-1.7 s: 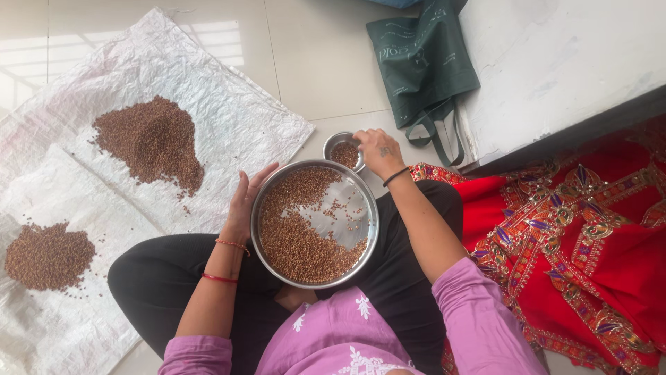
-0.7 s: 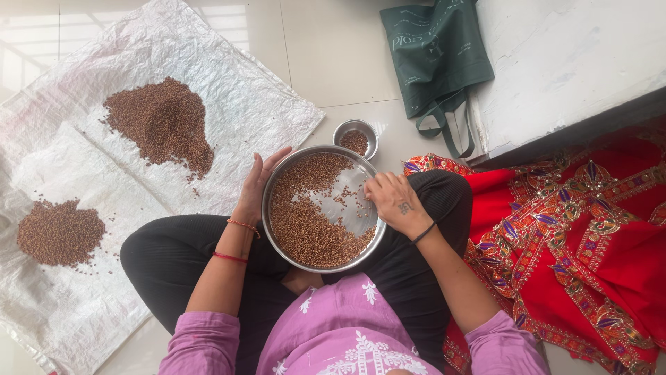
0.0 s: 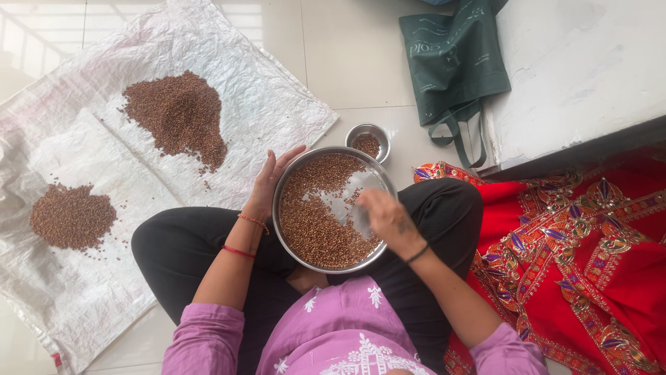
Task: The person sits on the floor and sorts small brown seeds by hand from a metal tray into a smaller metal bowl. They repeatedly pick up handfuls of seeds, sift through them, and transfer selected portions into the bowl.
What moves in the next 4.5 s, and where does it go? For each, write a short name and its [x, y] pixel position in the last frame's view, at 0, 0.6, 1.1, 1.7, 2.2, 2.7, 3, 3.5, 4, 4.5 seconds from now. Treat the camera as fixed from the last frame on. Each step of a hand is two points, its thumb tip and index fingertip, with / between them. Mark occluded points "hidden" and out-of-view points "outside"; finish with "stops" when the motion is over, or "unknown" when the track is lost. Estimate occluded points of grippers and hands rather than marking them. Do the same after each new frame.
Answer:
left hand: [269, 150]/[304, 149] [252, 154]/[293, 142] stops
right hand: [370, 204]/[362, 200] [347, 197]/[340, 192] [355, 155]/[359, 159] [342, 202]/[344, 199] [346, 197]/[349, 195] [358, 216]/[358, 214] [355, 215]/[359, 212] [371, 167]/[374, 165] [356, 179]/[356, 177] [351, 181]/[353, 180]

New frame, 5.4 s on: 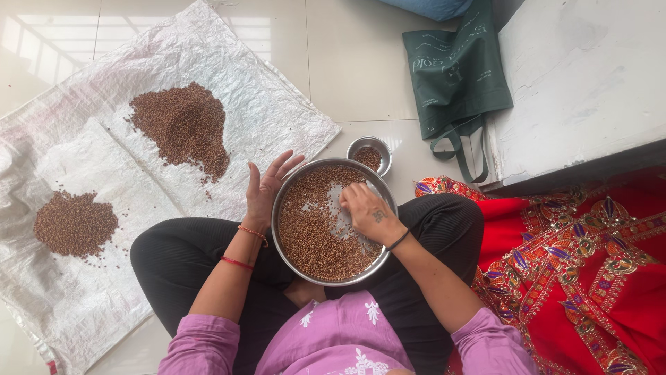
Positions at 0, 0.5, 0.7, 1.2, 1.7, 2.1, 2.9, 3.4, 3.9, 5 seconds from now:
right hand: [345, 202]/[345, 202] [341, 203]/[343, 203] [341, 204]/[342, 203] [356, 178]/[358, 180] [354, 193]/[349, 192] [350, 192]/[351, 193] [368, 167]/[362, 160] [380, 141]/[382, 141] [358, 187]/[361, 186] [353, 191]/[357, 190]

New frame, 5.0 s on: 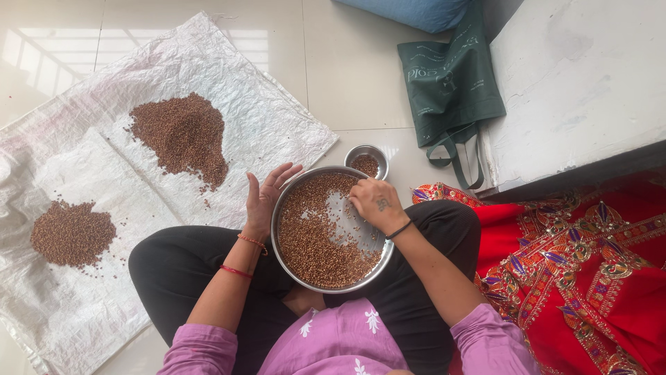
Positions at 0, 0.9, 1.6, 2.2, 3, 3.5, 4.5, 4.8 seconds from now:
right hand: [350, 198]/[354, 197] [355, 196]/[358, 195] [351, 189]/[356, 188] [347, 186]/[353, 188] [360, 169]/[363, 179] [348, 196]/[347, 193] [340, 198]/[341, 198] [343, 198]/[341, 197]

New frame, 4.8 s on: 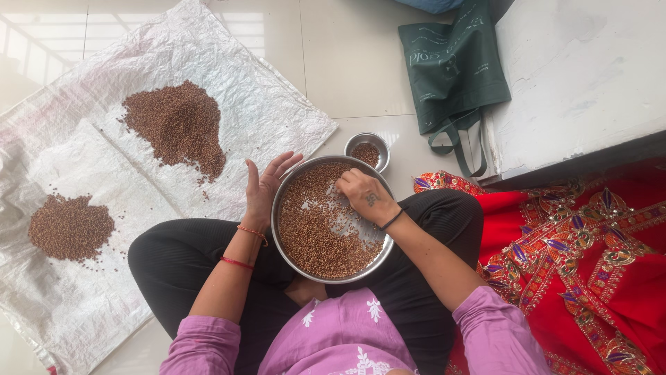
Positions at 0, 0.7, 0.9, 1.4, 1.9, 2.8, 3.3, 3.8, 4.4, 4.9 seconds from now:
right hand: [344, 188]/[342, 187] [344, 182]/[339, 180] [366, 149]/[367, 150] [382, 140]/[380, 139] [362, 199]/[361, 196] [354, 202]/[360, 198] [354, 206]/[353, 204] [350, 207]/[353, 206] [361, 183]/[370, 186] [356, 209]/[355, 207]

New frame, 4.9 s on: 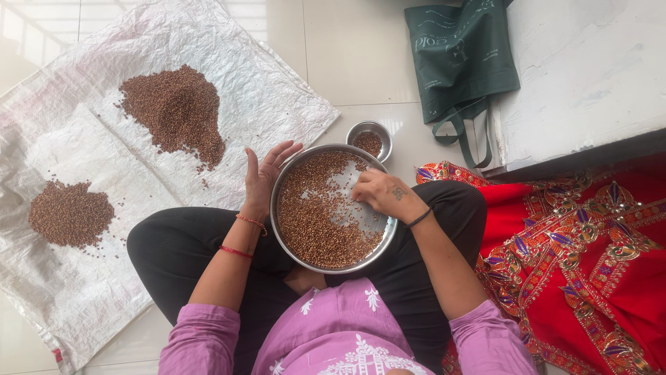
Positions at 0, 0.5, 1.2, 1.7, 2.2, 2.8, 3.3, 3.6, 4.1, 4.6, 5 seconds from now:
right hand: [356, 199]/[356, 197] [355, 198]/[355, 197] [380, 129]/[374, 125] [360, 174]/[352, 172] [357, 165]/[356, 163] [352, 167]/[356, 164] [343, 182]/[343, 181] [347, 179]/[346, 178] [382, 138]/[381, 134] [388, 128]/[384, 124] [356, 171]/[352, 163]

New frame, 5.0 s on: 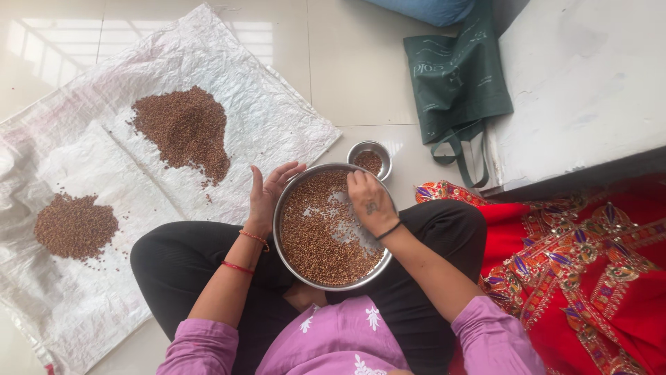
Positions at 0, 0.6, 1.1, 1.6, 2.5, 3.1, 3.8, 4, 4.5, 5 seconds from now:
right hand: [357, 187]/[352, 180] [360, 174]/[354, 169] [329, 221]/[319, 215] [344, 207]/[336, 201] [318, 229]/[300, 224] [322, 197]/[320, 192] [313, 202]/[315, 198] [316, 200]/[321, 198] [333, 185]/[331, 183] [332, 194]/[332, 191]

